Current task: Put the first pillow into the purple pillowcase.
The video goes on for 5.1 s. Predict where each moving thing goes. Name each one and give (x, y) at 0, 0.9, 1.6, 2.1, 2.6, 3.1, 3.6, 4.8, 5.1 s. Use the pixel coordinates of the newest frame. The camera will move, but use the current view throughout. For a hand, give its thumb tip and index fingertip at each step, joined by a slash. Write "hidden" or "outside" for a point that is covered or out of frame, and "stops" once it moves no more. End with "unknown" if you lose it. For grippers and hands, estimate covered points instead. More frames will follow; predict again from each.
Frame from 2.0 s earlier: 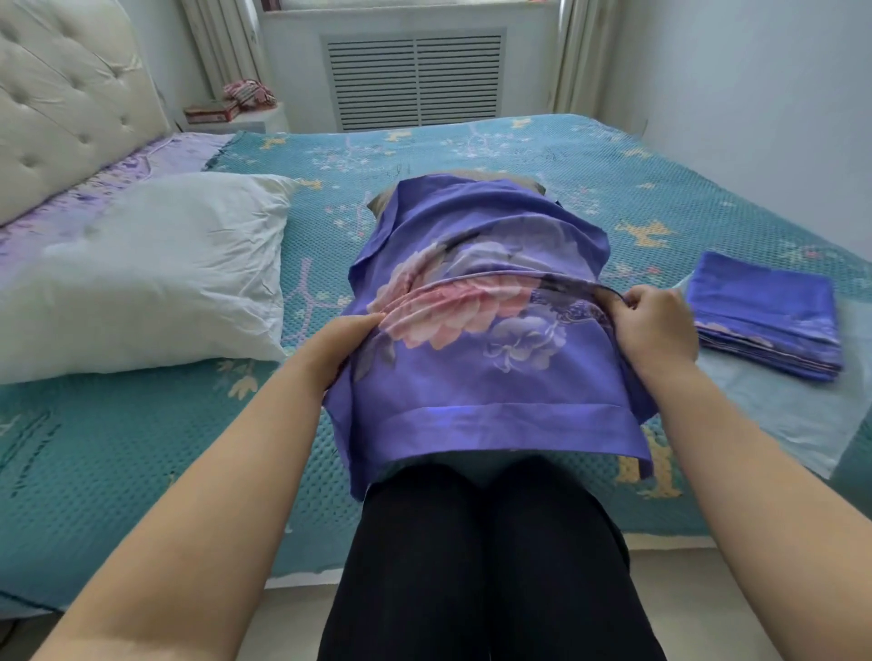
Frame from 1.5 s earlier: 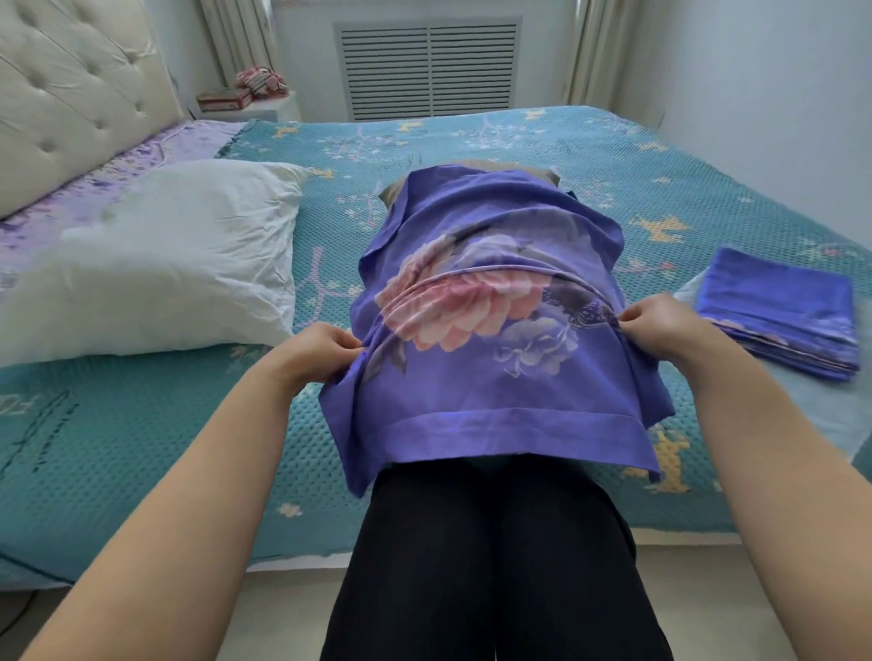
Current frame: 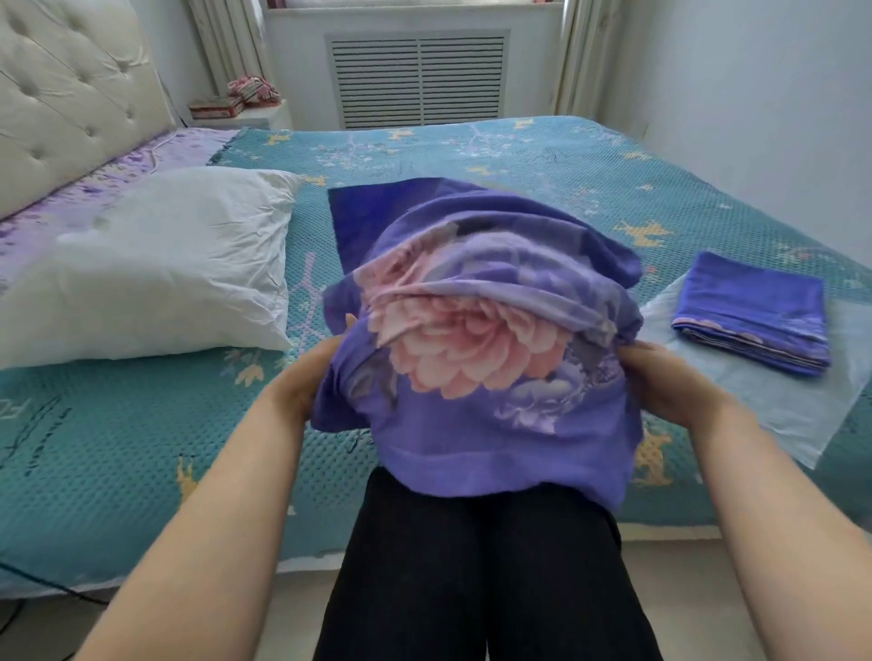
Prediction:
purple floral pillowcase: (484, 341) (485, 348) (482, 353) (495, 347) (523, 307) (474, 347) (457, 346) (447, 344) (445, 344)
dark paisley pillow: hidden (474, 189) (486, 189) (489, 190) (465, 204) (443, 217) (416, 215) (412, 205) (405, 206)
left hand: (362, 340)/(381, 355) (391, 311)/(407, 330) (422, 302)/(400, 332) (422, 287)/(407, 278) (483, 250)/(468, 261) (361, 298)/(404, 309) (369, 330)/(330, 329) (354, 336)/(361, 355) (376, 367)/(354, 374)
right hand: (594, 346)/(575, 344) (586, 345)/(594, 368) (547, 306)/(591, 336) (566, 325)/(589, 360) (576, 234)/(557, 258) (360, 311)/(380, 307) (536, 347)/(549, 317) (522, 312)/(521, 309) (538, 312)/(538, 306)

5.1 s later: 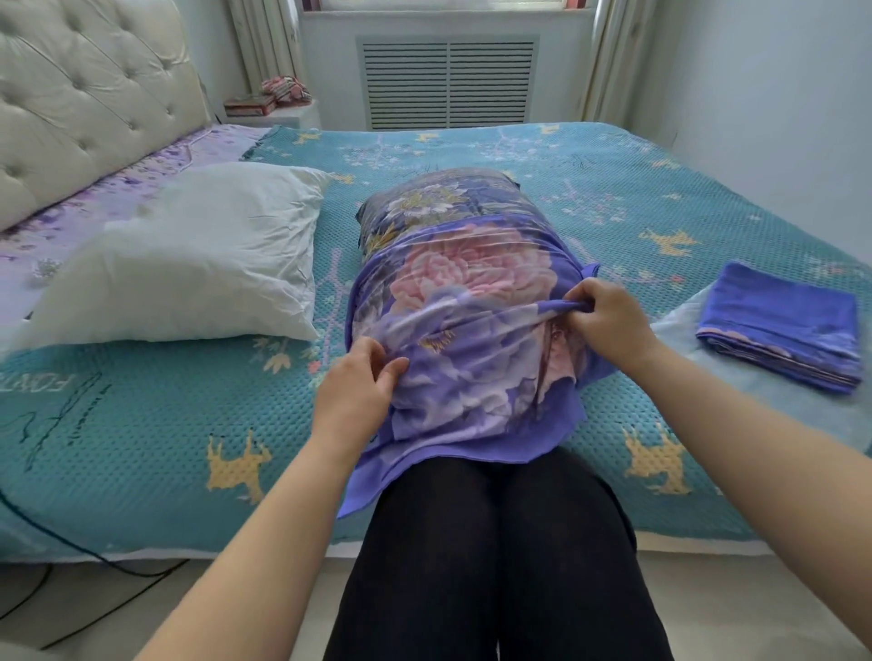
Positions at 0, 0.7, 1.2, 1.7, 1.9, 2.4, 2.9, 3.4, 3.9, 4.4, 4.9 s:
purple floral pillowcase: (470, 341) (477, 337) (468, 320) (470, 321) (469, 317) (474, 339) (437, 322) (443, 319) (467, 335) (477, 346) (615, 300)
dark paisley pillow: (439, 204) (445, 201) (440, 194) (442, 204) (442, 202) (453, 214) (456, 208) (465, 211) (460, 207) (462, 213) (422, 263)
left hand: (403, 359)/(382, 365) (403, 354)/(411, 361) (384, 297)/(364, 312) (382, 283)/(381, 298) (394, 282)/(398, 298) (397, 304)/(376, 324) (542, 359)/(523, 323) (507, 326)/(510, 337) (441, 352)/(444, 314) (396, 330)/(378, 331) (538, 343)/(515, 368)
right hand: (563, 314)/(564, 308) (563, 301)/(550, 299) (534, 315)/(544, 306) (523, 297)/(544, 304) (529, 273)/(532, 280) (566, 334)/(582, 343) (562, 275)/(522, 310) (559, 289)/(544, 319) (612, 261)/(600, 284) (494, 440)/(488, 413) (634, 338)/(633, 340)

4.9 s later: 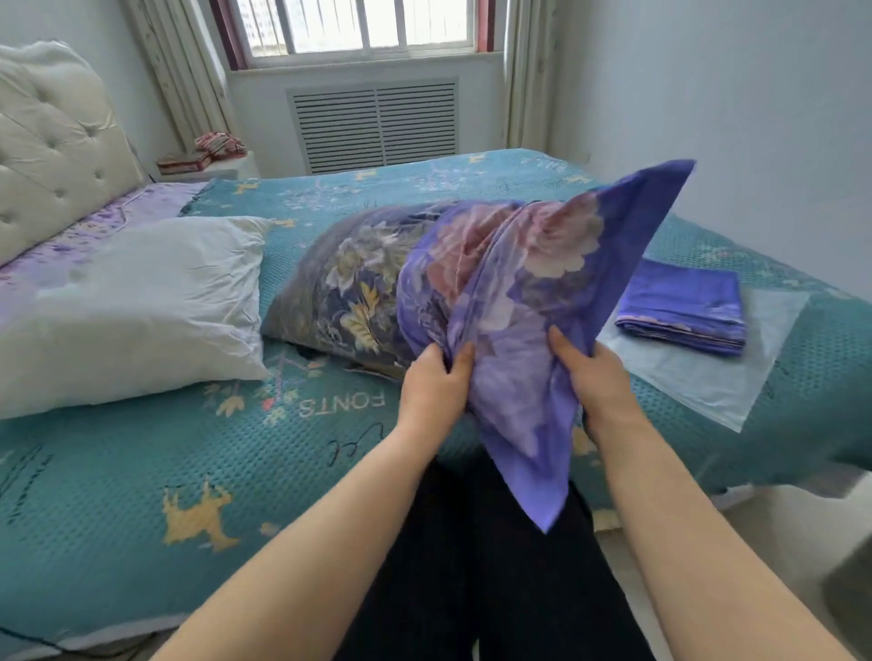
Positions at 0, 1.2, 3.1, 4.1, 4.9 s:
purple floral pillowcase: (525, 300) (563, 335) (574, 316) (529, 366) (553, 374)
dark paisley pillow: (354, 289) (396, 293) (403, 284) (333, 317) (337, 333)
left hand: (466, 346)/(450, 370) (519, 365)/(497, 380) (509, 344)/(503, 371) (379, 336)/(363, 362) (451, 309)/(436, 335)
right hand: (545, 330)/(548, 332) (553, 385)/(576, 399) (604, 354)/(595, 368) (681, 375)/(665, 416) (638, 277)/(617, 309)

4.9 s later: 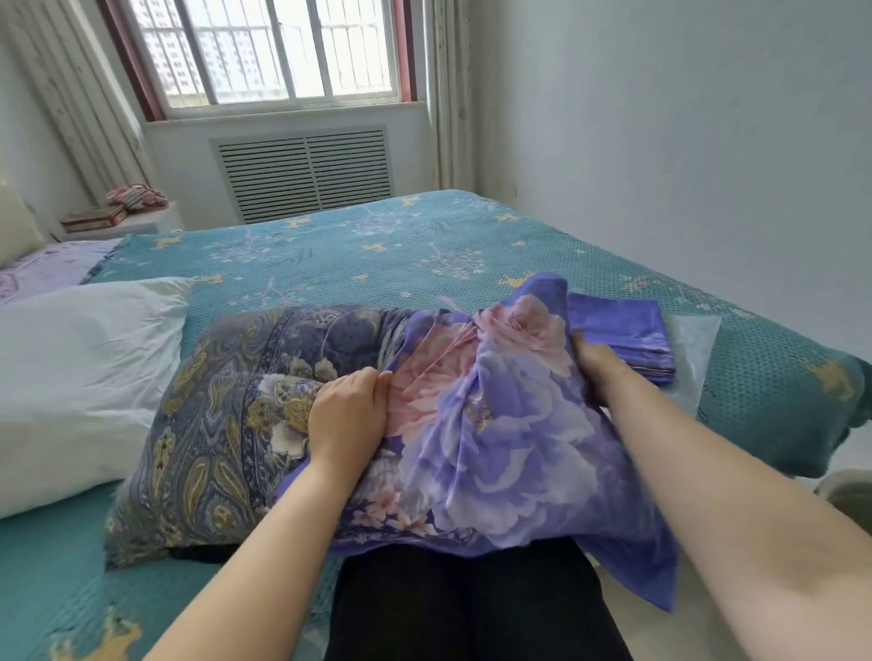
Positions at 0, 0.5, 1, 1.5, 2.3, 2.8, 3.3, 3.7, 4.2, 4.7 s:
purple floral pillowcase: (497, 429) (482, 418) (461, 425) (453, 417) (475, 415) (420, 414) (432, 423) (448, 424) (450, 410) (429, 388)
dark paisley pillow: (259, 416) (237, 420) (192, 376) (199, 531) (244, 404) (180, 424) (187, 442) (198, 443) (192, 422) (121, 422)
left hand: (384, 376)/(371, 404) (393, 376)/(367, 386) (421, 265)/(397, 273) (201, 285)/(198, 312) (384, 356)/(371, 375) (264, 400)/(263, 416) (292, 438)/(299, 462) (336, 472)/(332, 469) (322, 397)/(330, 421) (297, 433)/(248, 425)
right hand: (566, 321)/(552, 353) (527, 295)/(519, 297) (542, 269)/(537, 305) (631, 209)/(620, 266) (452, 352)/(496, 325) (444, 381)/(493, 329) (535, 391)/(574, 423) (570, 434)/(581, 472) (554, 381)/(551, 401) (639, 346)/(617, 334)

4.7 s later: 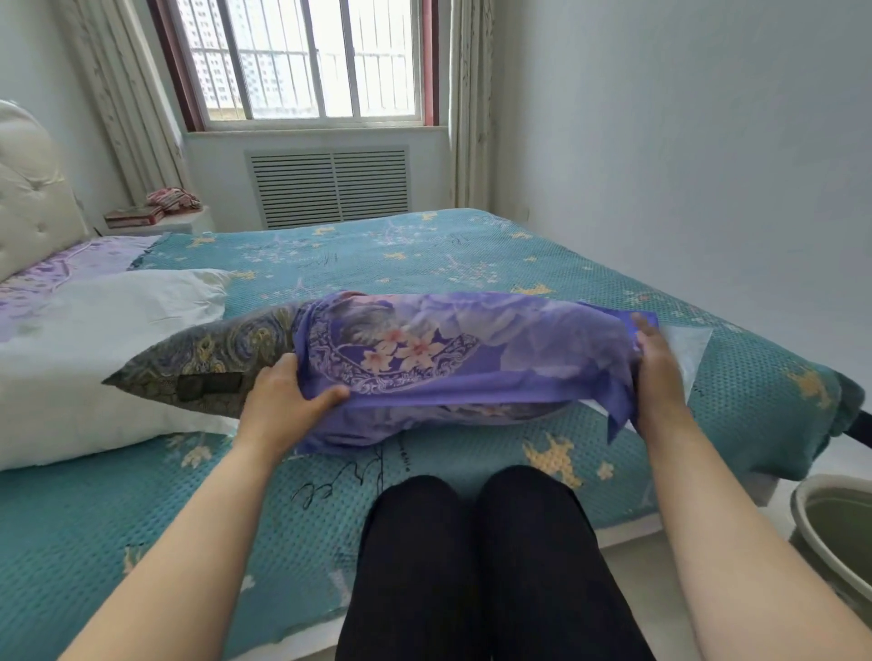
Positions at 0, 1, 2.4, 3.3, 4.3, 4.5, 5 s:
purple floral pillowcase: (456, 357) (444, 435) (435, 434) (414, 425) (392, 340) (392, 334) (394, 306)
dark paisley pillow: (218, 361) (183, 410) (170, 476) (159, 463) (355, 476) (362, 469) (440, 404)
left hand: (346, 387)/(306, 379) (365, 327)/(328, 333) (326, 331)/(310, 347) (296, 369)/(261, 365) (272, 357)/(270, 354) (269, 329)/(273, 332) (389, 370)/(348, 343)
right hand: (632, 331)/(614, 322) (463, 314)/(499, 320) (517, 297)/(539, 312) (495, 365)/(551, 358) (383, 413)/(426, 350) (413, 376)/(426, 379) (482, 322)/(465, 304)

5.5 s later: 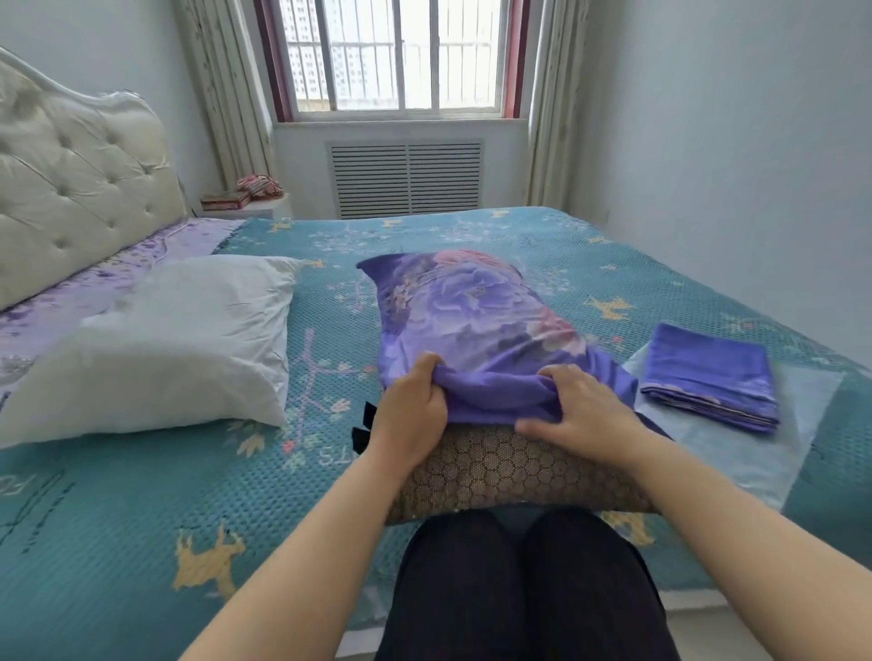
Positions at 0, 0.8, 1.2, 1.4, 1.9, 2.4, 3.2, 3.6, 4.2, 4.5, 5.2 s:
purple floral pillowcase: (480, 341) (505, 393) (505, 407) (508, 412) (511, 406) (503, 404) (467, 321) (483, 298) (502, 309) (487, 307) (496, 304)
dark paisley pillow: (504, 466) hidden hidden hidden hidden hidden (519, 373) (462, 392) (517, 420) (506, 421) (526, 413)
left hand: (433, 382)/(445, 375) (394, 498)/(395, 489) (393, 525)/(396, 517) (374, 553)/(389, 526) (505, 422)/(512, 401) (490, 478)/(416, 428) (537, 482)/(563, 487) (432, 427)/(418, 388) (412, 417)/(392, 408) (381, 476)/(379, 483) (458, 344)/(447, 319)
right hand: (522, 422)/(540, 380) (625, 501)/(621, 491) (646, 552)/(639, 561) (646, 548)/(628, 548) (557, 386)/(548, 376) (580, 427)/(598, 460) (445, 389)/(445, 370) (526, 383)/(579, 397) (594, 425)/(637, 401) (510, 419)/(508, 375) (448, 420)/(447, 393)

